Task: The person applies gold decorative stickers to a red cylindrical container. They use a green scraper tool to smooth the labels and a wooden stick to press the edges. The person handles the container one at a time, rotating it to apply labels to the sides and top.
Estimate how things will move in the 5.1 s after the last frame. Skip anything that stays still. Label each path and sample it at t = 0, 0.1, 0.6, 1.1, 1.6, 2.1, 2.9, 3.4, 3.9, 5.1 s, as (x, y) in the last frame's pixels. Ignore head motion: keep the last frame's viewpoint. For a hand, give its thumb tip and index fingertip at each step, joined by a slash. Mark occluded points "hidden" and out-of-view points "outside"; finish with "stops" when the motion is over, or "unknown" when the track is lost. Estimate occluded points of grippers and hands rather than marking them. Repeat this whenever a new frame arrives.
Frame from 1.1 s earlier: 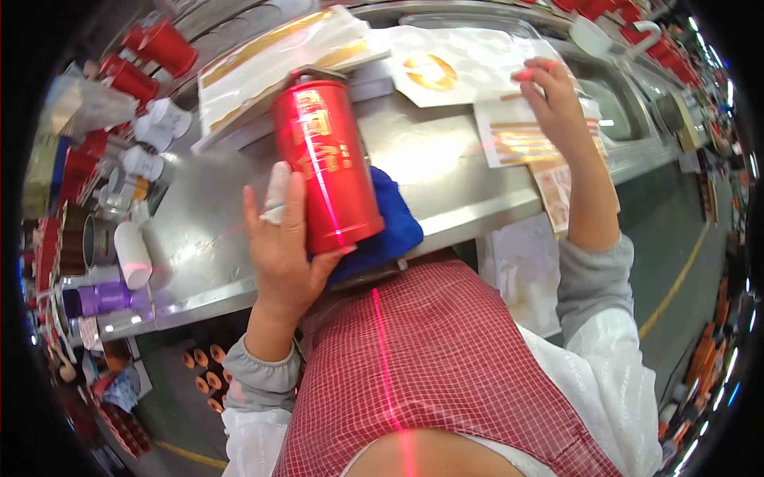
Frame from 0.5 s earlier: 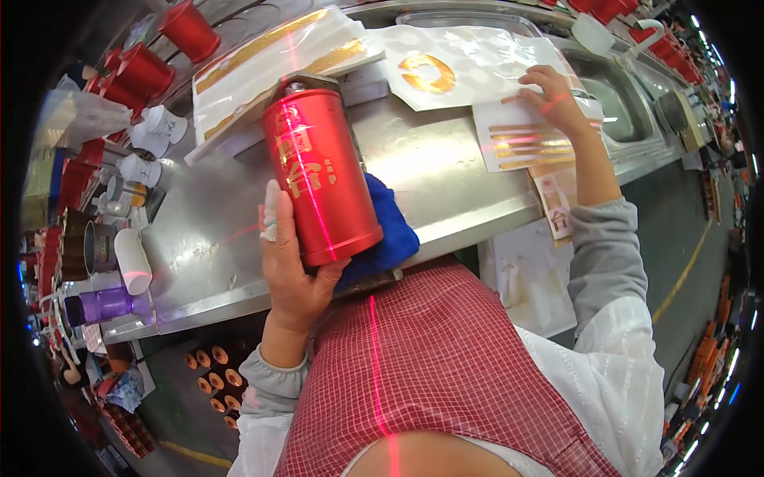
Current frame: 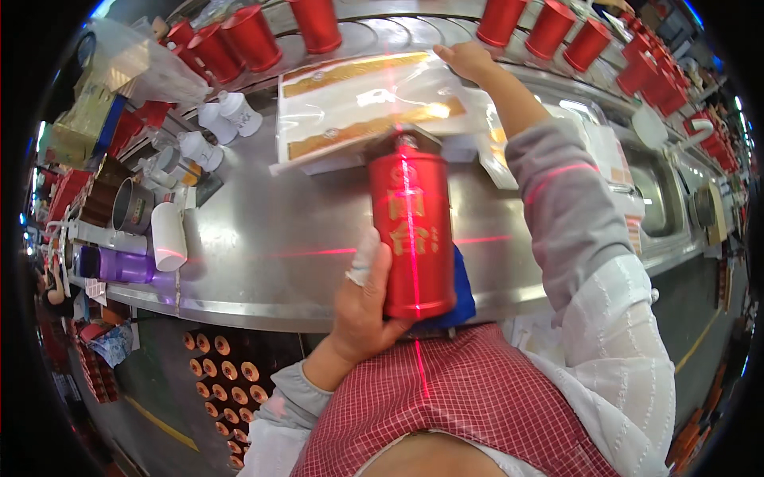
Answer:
wide gold decorative sticker strip: (356, 69) (356, 69) (356, 74) (523, 92) (529, 96) (468, 183) (459, 297) (450, 284) (443, 283) (453, 274)
left hand: (420, 308)/(383, 245) (420, 309)/(387, 250) (421, 312)/(389, 251) (411, 304)/(375, 249) (412, 308)/(378, 252) (344, 262)/(323, 171) (364, 267)/(354, 227) (412, 333)/(372, 260) (411, 329)/(371, 259) unknown
right hand: (427, 54)/(447, 60) (411, 55)/(438, 55) (432, 56)/(447, 57) (571, 98)/(576, 99) (568, 76)/(568, 79) outside (606, 248)/(606, 263) (562, 238)/(566, 252) (542, 245)/(546, 252) (538, 247)/(544, 254)

